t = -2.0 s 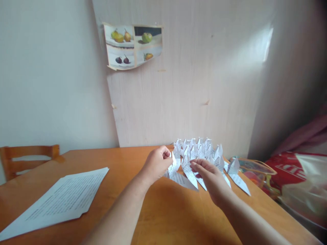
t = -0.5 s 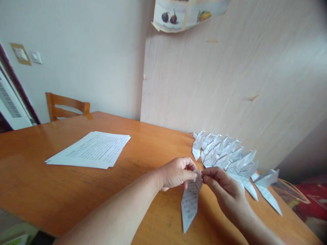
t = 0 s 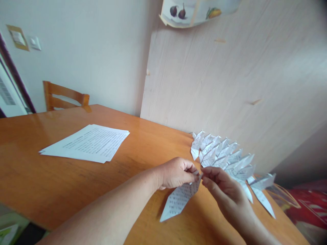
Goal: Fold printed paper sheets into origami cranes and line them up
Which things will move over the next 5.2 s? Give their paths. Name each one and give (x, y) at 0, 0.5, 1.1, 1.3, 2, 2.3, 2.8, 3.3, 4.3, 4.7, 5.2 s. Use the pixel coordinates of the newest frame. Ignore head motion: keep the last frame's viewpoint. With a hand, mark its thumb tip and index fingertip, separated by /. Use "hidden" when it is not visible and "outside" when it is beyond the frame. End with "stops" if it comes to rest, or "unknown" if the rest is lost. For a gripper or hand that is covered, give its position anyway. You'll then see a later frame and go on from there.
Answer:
left hand: (205, 180)/(201, 182) (204, 184)/(202, 186) (204, 185)/(202, 187) (204, 186)/(202, 187) (203, 186)/(202, 187) (203, 185)/(202, 186) (203, 186)/(202, 186) stops
right hand: (204, 178)/(201, 172) (205, 181)/(201, 177) (206, 181)/(202, 179) (207, 181)/(203, 179) (206, 182)/(202, 181) (205, 181)/(202, 182) (206, 183)/(202, 181) (206, 182)/(202, 181) (208, 182)/(202, 183) (206, 182)/(203, 184) (207, 183)/(205, 186)

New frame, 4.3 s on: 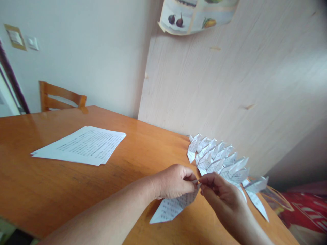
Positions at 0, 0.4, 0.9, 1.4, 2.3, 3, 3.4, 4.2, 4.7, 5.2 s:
printed paper origami crane: (179, 202) (179, 202) (179, 202) (179, 202) (179, 202) (179, 200) (180, 195) (180, 194) stops
left hand: (200, 190)/(197, 191) (198, 192)/(198, 191) (199, 192)/(198, 191) (198, 191)/(197, 191) (199, 193)/(195, 191) (199, 185)/(194, 188) (195, 179)/(192, 182) (194, 174)/(191, 178) stops
right hand: (203, 185)/(198, 186) (201, 186)/(198, 187) (203, 187)/(200, 190) (202, 186)/(199, 188) (202, 187)/(199, 189) (202, 186)/(198, 185) (200, 188)/(194, 174) (200, 186)/(195, 171) (202, 186)/(196, 170) (200, 188)/(192, 172)

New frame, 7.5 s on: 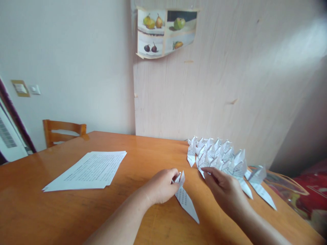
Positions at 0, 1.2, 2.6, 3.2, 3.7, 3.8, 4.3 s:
printed paper origami crane: (182, 192) (180, 187) (191, 168) stops
left hand: (180, 184)/(180, 185) (177, 184)/(181, 182) (188, 166)/(190, 164) (189, 167)/(191, 164) stops
right hand: (205, 174)/(201, 173) (224, 163)/(218, 162) (225, 161)/(218, 160) (224, 162)/(219, 161) (224, 162)/(218, 161) (224, 162)/(218, 161) (221, 163)/(216, 163)

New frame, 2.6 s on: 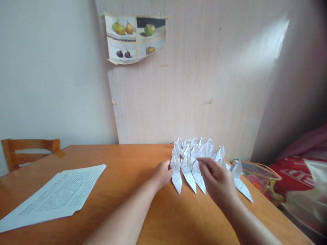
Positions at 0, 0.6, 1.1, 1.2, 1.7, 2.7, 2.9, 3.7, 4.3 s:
right hand: (201, 163)/(196, 163) (200, 164)/(197, 163) (200, 164)/(197, 163) (200, 164)/(197, 163) (198, 166)/(195, 165) (184, 190)/(180, 189) (184, 190)/(183, 196) (185, 189)/(182, 188) (179, 197)/(184, 207)

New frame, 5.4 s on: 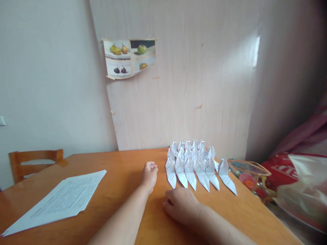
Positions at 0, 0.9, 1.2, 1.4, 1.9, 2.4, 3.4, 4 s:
left hand: (157, 168)/(155, 164) (157, 177)/(155, 174) (158, 177)/(157, 175) (159, 177)/(158, 175) (160, 172)/(160, 169) (167, 168)/(165, 162) (161, 166)/(161, 167) (169, 167)/(169, 171)
right hand: (168, 203)/(170, 205) (168, 203)/(169, 204) (168, 202)/(169, 204) (168, 202)/(170, 205) (169, 202)/(171, 207) (169, 202)/(171, 207) (169, 197)/(173, 203) (177, 167)/(179, 171)

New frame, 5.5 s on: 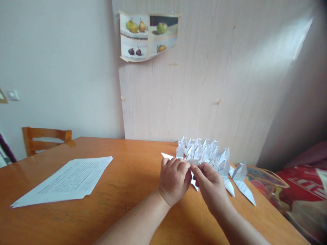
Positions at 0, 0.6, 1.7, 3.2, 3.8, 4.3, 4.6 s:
printed paper origami crane: (188, 166) (185, 168) (195, 166) (182, 188) (185, 188) (184, 190) (181, 192)
left hand: (191, 169)/(189, 171) (183, 165)/(184, 167) (189, 167)/(194, 165) (189, 166)/(186, 167) (187, 164)/(185, 165) (186, 167)/(186, 169) (187, 169)/(186, 172)
right hand: (192, 165)/(193, 173) (194, 164)/(195, 167) (195, 165)/(196, 172) (187, 169)/(184, 176) (189, 167)/(186, 177) (189, 167)/(192, 181) (190, 167)/(188, 166)

